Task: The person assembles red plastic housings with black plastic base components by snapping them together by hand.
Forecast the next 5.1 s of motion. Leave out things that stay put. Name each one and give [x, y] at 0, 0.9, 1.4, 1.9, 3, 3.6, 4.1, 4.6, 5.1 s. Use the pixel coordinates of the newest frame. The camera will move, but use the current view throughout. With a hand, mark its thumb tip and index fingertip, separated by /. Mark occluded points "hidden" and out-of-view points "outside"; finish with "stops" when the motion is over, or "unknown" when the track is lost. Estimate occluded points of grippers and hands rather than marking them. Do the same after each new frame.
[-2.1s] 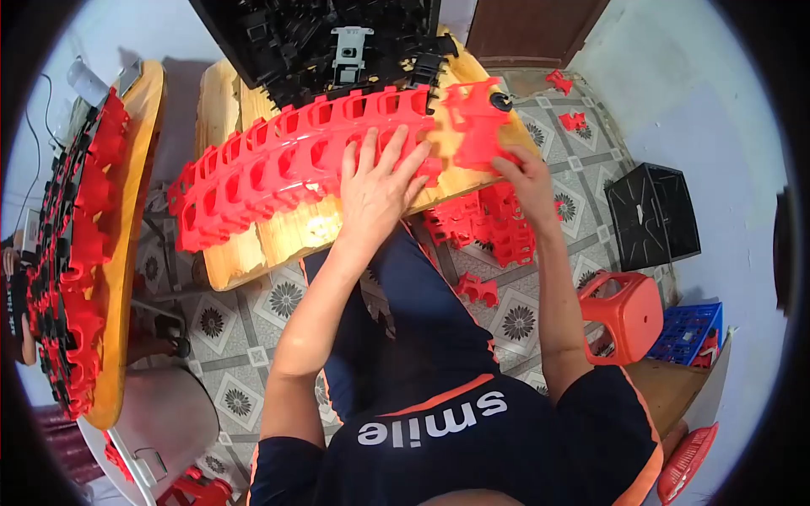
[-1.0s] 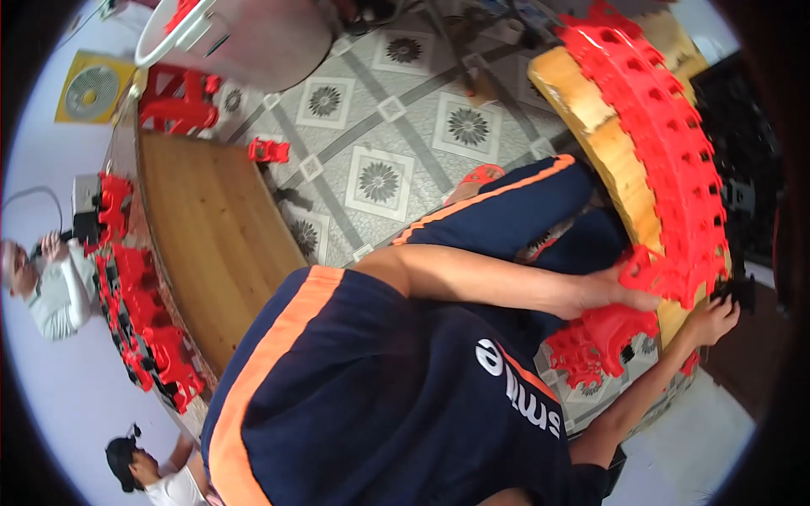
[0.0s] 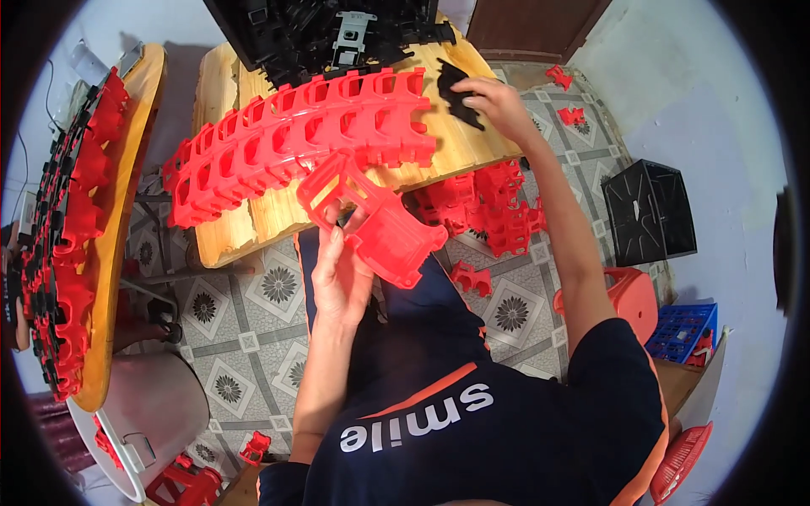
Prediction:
red plastic housing: [373, 221] [324, 238] [237, 299] [143, 487] outside outside hidden hidden hidden
black plastic base: [458, 95] [342, 227] [242, 304] [125, 478] outside outside hidden hidden hidden
black plastic base: [302, 448] [302, 448] [302, 448] [302, 448] [302, 448] [302, 448] [301, 446] [299, 445] [250, 421]
left hand: [329, 228]/[345, 197] [361, 233]/[301, 189] [320, 333]/[188, 303] [150, 498]/[142, 494] outside outside outside [306, 422]/[316, 446] [273, 409]/[263, 409]
right hand: [465, 102]/[452, 92] [367, 183]/[361, 139] [191, 268]/[186, 211] [163, 477]/[106, 437] outside outside outside [240, 389]/[238, 384] [264, 410]/[248, 406]

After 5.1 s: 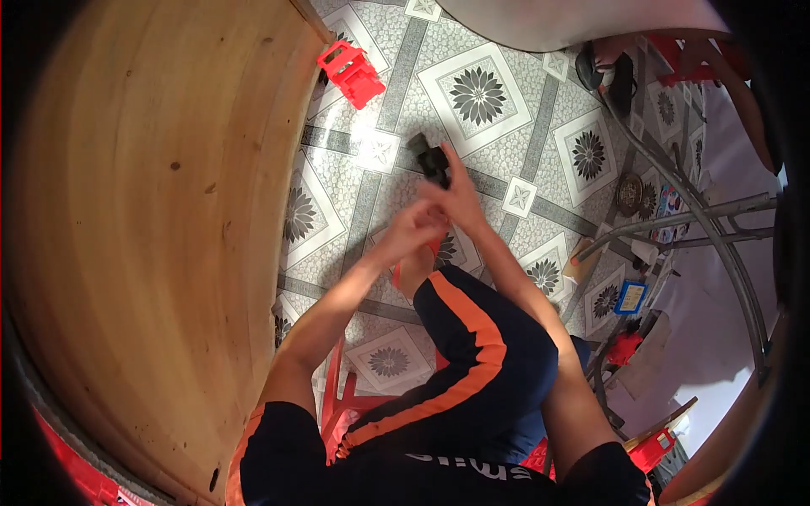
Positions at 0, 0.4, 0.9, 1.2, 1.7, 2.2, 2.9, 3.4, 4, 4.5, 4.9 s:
red plastic housing: [351, 73] [351, 74] [578, 247] [571, 468] [552, 501] [545, 505] outside outside hidden hidden hidden
black plastic base: [430, 161] [506, 234] [647, 427] [580, 499] outside outside outside outside hidden hidden hidden
left hand: [424, 208]/[431, 183] [358, 75]/[310, 69] [548, 226]/[546, 201] [576, 452]/[590, 408] [556, 489]/[573, 459] [558, 495]/[577, 460] outside/[587, 459] outside/[594, 479] unknown
right hand: [426, 180]/[445, 143] [513, 239]/[520, 216] [642, 394]/[657, 357] [578, 477]/[596, 457] outside outside outside outside/[607, 489] outside/[654, 482] [517, 478]/[532, 465] [512, 503]/[526, 499]

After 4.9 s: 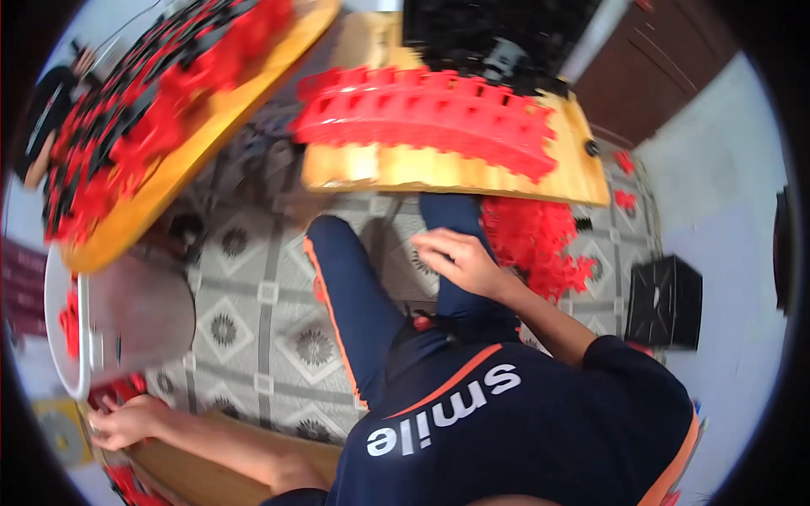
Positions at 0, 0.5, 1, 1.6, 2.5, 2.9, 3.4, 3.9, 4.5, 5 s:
red plastic housing: [532, 137] [554, 142] [531, 133] [491, 139] [461, 143] [459, 162] [430, 143] [194, 182] [142, 433] outside
black plastic base: [502, 61] [502, 61] [502, 61] [540, 66] [490, 136] [480, 157] [460, 133] [195, 245] [130, 459] outside
left hand: [94, 407]/[94, 400] [522, 171]/[536, 139] [523, 140]/[475, 115] [479, 140]/[429, 118] [482, 156]/[420, 121] [478, 163]/[414, 120] [464, 140]/[381, 116] [211, 229]/[146, 250] [126, 476]/[123, 471] outside
right hand: [434, 257]/[424, 240] [544, 171]/[547, 164] [549, 92]/[542, 83] [557, 76]/[563, 72] [504, 165]/[523, 148] [501, 152]/[517, 123] [518, 152]/[489, 105] [445, 191]/[398, 94] [271, 210]/[248, 196] [273, 229]/[253, 222]

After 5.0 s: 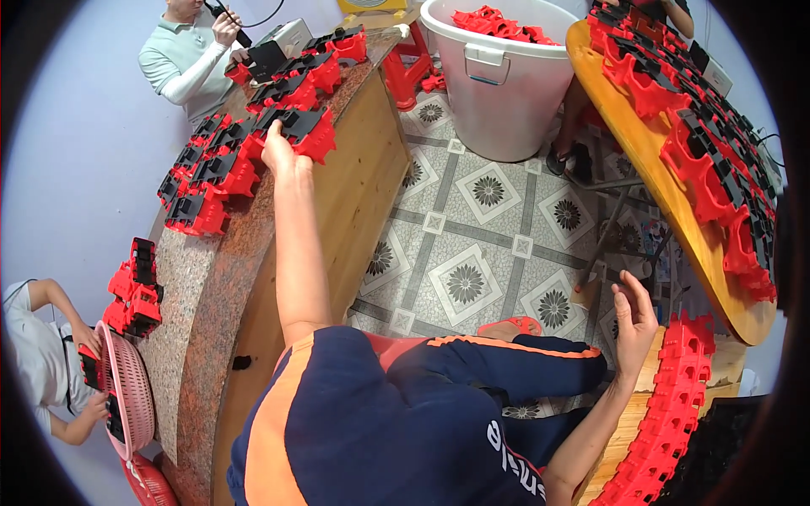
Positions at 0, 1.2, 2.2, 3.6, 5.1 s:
red plastic housing: [311, 139] hidden hidden hidden [285, 130]
black plastic base: [290, 123] hidden hidden hidden [266, 117]
red plastic housing: [630, 504] [630, 504] [610, 497] [630, 454] [470, 97]
black plastic base: hidden hidden outside [641, 482] [489, 78]
left hand: [277, 118]/[281, 113] [616, 288]/[628, 261] [615, 499]/[641, 462] [642, 471]/[666, 427] [511, 115]/[465, 91]
right hand: [620, 296]/[625, 274] [606, 428]/[620, 433] outside [607, 494]/[632, 493] [664, 409]/[667, 386]

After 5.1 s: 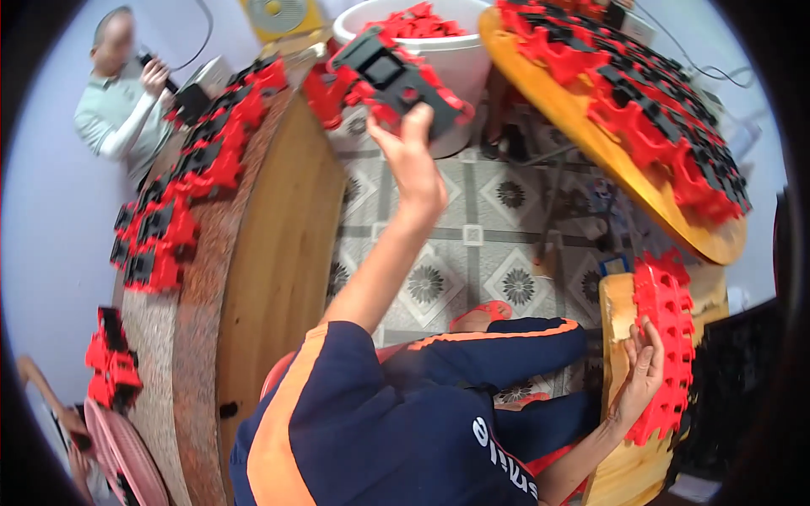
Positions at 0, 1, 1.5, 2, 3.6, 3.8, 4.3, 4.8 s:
red plastic housing: [380, 104] [224, 226] [193, 216] hidden hidden hidden hidden hidden
black plastic base: [396, 81] [195, 211] [168, 202] hidden hidden hidden hidden hidden
red plastic housing: [656, 420] [656, 420] [656, 420] [656, 420] [602, 406] [607, 411] [597, 391] [596, 397]
black plastic base: hidden hidden hidden hidden [661, 454] [656, 459] [630, 416] [621, 422]
left hand: [422, 111]/[376, 99] [201, 213]/[212, 210] [177, 198]/[183, 203] [298, 184]/[305, 167] [615, 423]/[623, 385] [620, 415]/[632, 376] [620, 403]/[631, 363] [608, 423]/[644, 366]
right hand: [652, 345]/[649, 324] [623, 327]/[618, 314] [611, 350]/[609, 338] [604, 381]/[607, 372] [656, 462]/[661, 461] [636, 470]/[651, 470] [600, 431]/[622, 429] [655, 409]/[662, 403]

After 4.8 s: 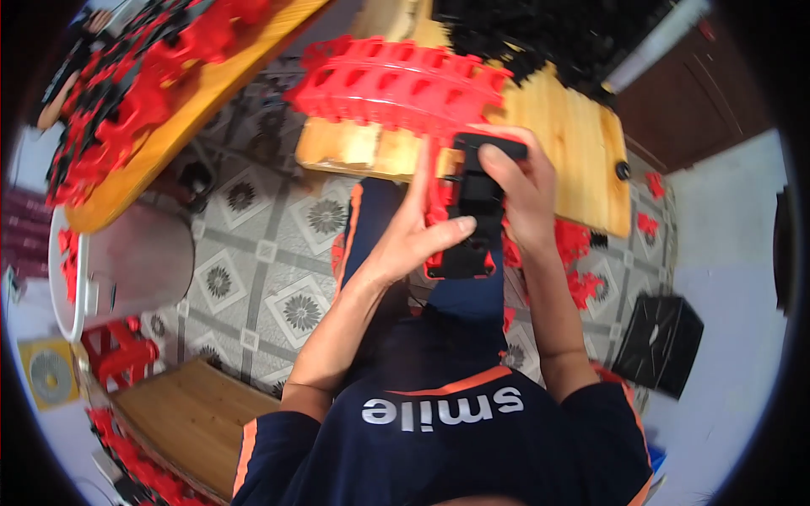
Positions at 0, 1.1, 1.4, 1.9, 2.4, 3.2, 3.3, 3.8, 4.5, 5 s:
red plastic housing: [443, 209] outside outside hidden hidden hidden hidden hidden hidden hidden
black plastic base: [478, 202] outside outside hidden hidden hidden hidden hidden hidden hidden
red plastic housing: [487, 95] [487, 95] [487, 95] [487, 95] [483, 109] [497, 216] [482, 220] [429, 217] [424, 196] [409, 217]
black plastic base: hidden hidden hidden hidden [544, 66] [544, 66] [534, 69] [520, 144] [477, 182] [434, 203]
left hand: [468, 225]/[426, 140] outside outside outside [443, 139]/[459, 105] [501, 239]/[474, 186] [488, 240]/[451, 187] [398, 213]/[417, 184] [419, 216]/[391, 170] [427, 220]/[369, 168]
right hand: [483, 151]/[484, 133] [267, 193]/[252, 176] [297, 205]/[281, 191] [365, 231]/[350, 212] [484, 143]/[492, 128] [531, 65]/[539, 49] [535, 67]/[551, 49] [544, 157]/[551, 148] [501, 217]/[519, 205] [451, 227]/[478, 209]

